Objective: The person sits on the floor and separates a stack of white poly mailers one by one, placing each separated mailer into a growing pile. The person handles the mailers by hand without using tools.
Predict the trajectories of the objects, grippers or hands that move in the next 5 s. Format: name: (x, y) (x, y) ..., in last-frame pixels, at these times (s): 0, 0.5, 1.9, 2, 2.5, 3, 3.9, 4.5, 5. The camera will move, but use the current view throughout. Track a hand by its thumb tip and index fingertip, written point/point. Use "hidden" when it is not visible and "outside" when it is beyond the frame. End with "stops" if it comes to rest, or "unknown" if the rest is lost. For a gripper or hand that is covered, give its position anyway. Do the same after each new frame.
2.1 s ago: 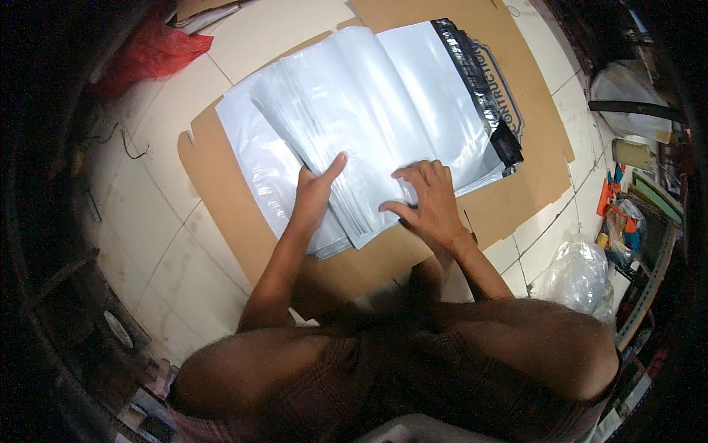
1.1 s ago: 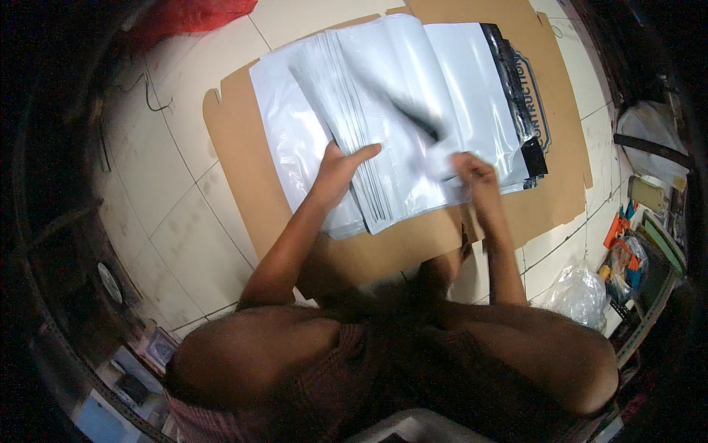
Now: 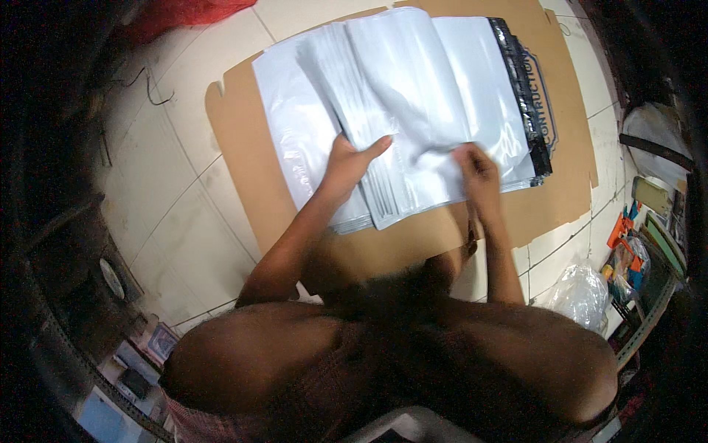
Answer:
white poly mailer with black flap: hidden hidden (418, 99) (418, 100) (494, 103) (489, 105) hidden hidden hidden
left hand: (388, 141)/(378, 133) (376, 122)/(375, 125) (383, 135)/(377, 134) (380, 130)/(374, 131) (389, 142)/(373, 134) (389, 144)/(375, 130) (374, 125)/(371, 126) (375, 131)/(370, 130) (361, 116)/(365, 123)
right hand: (454, 154)/(453, 154) (445, 156)/(452, 153) (444, 175)/(445, 174) (446, 177)/(446, 175) (552, 185)/(548, 181) (468, 166)/(503, 143) (416, 186)/(424, 171) (567, 172)/(557, 168) (450, 163)/(444, 171)

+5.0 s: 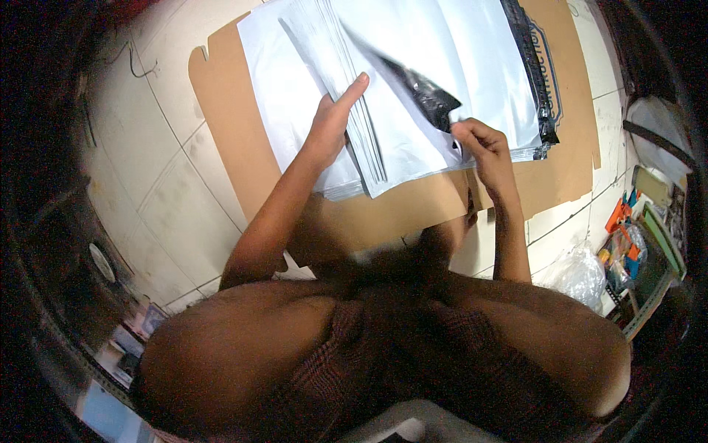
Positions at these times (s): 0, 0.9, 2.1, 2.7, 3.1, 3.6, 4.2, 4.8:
left hand: (358, 76)/(363, 84) (377, 93)/(367, 93) (367, 85)/(366, 89) stops
right hand: (455, 129)/(448, 137) (454, 138)/(470, 122) (570, 151)/(579, 149) (507, 127)/(499, 125) (421, 152)/(434, 134) (575, 159)/(579, 158) (517, 139)/(512, 140) (477, 141)/(479, 144)

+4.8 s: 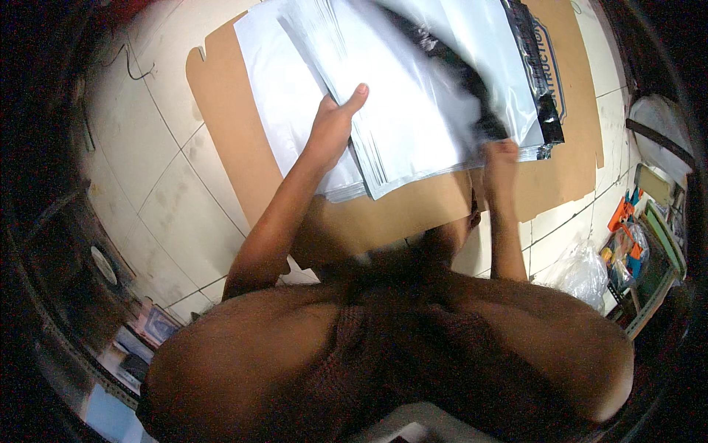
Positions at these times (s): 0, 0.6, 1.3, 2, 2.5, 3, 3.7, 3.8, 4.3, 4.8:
left hand: (365, 83)/(363, 89) (360, 76)/(365, 85) (358, 76)/(366, 84) (365, 88)/(362, 92) (350, 74)/(365, 86) (375, 88)/(371, 89) (375, 96)/(368, 90) (378, 96)/(370, 89) (367, 95)/(360, 94) (364, 89)/(360, 89)
right hand: (477, 140)/(480, 143) (431, 136)/(436, 137) (431, 143)/(438, 139) (576, 158)/(571, 150) (416, 139)/(434, 135) (576, 155)/(568, 147) (542, 145)/(540, 143) (590, 167)/(588, 160) (436, 141)/(463, 102) (418, 144)/(434, 133)

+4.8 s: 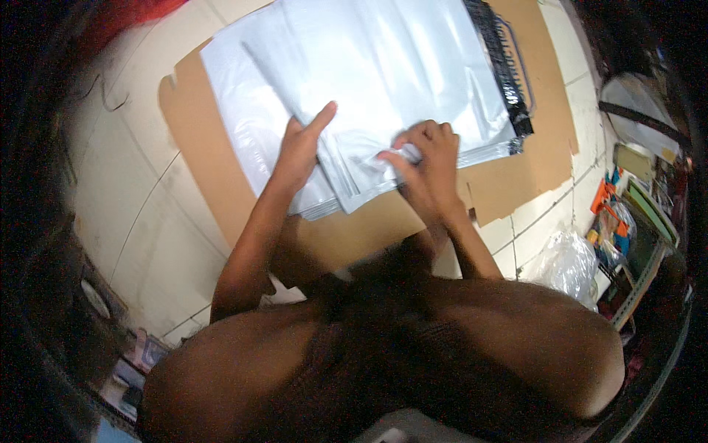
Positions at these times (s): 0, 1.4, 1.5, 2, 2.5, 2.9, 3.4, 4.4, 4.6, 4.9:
white poly mailer with black flap: hidden (414, 63) (456, 61) (449, 65) hidden hidden hidden hidden hidden hidden
white poly mailer with black flap: hidden hidden hidden hidden hidden hidden hidden (362, 79) (390, 64) (458, 64)
left hand: (332, 104)/(330, 104) (340, 111)/(334, 107) (339, 110)/(333, 106) (312, 95)/(330, 100) (337, 105)/(334, 107) (333, 104)/(333, 106) (314, 93)/(331, 101) (329, 100)/(332, 102) stops
right hand: (389, 154)/(404, 142) (465, 128)/(456, 120) (519, 128)/(504, 118) (384, 147)/(394, 141) (435, 154)/(456, 137) (497, 123)/(487, 115) (381, 158)/(397, 143) (380, 151)/(394, 144) (445, 133)/(441, 134) (483, 147)/(491, 136)

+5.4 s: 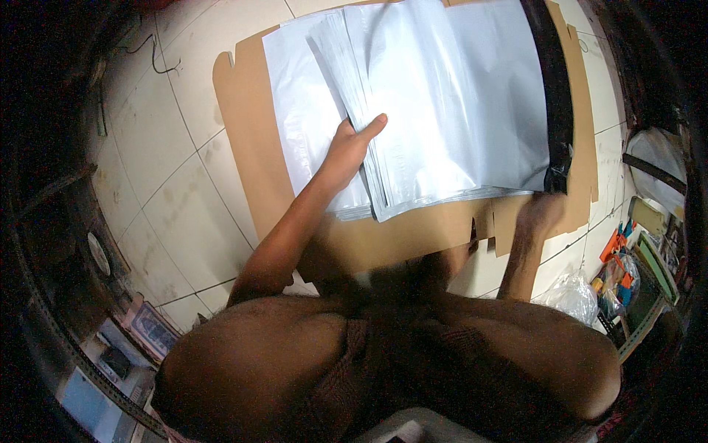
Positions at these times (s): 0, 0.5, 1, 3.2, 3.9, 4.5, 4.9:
stack of white poly mailers: (403, 109) (397, 109) (394, 106) (388, 114) (397, 110) stops
right hand: (554, 173)/(543, 165) (456, 160)/(459, 156) (418, 169)/(429, 153) (462, 174)/(478, 159) (425, 179)/(441, 152) (416, 173)/(428, 156) (555, 170)/(554, 164)

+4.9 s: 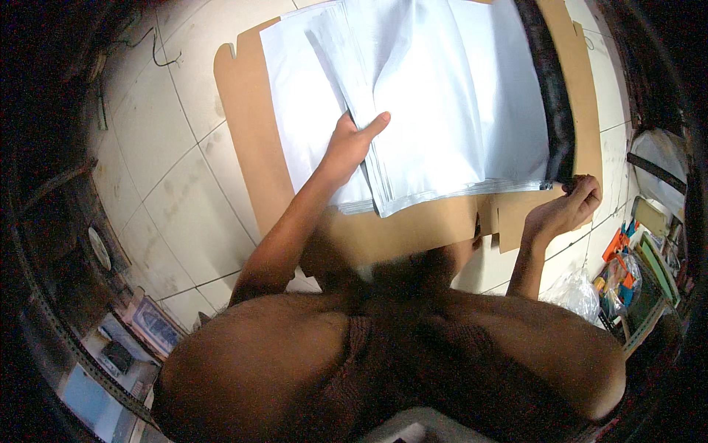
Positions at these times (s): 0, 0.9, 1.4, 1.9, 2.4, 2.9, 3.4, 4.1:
right hand: (563, 167)/(562, 161) (438, 174)/(460, 153) (558, 168)/(555, 158) (466, 151)/(464, 153) (417, 169)/(431, 151) (577, 183)/(575, 176) (500, 146)/(495, 142) (499, 151)/(498, 152)

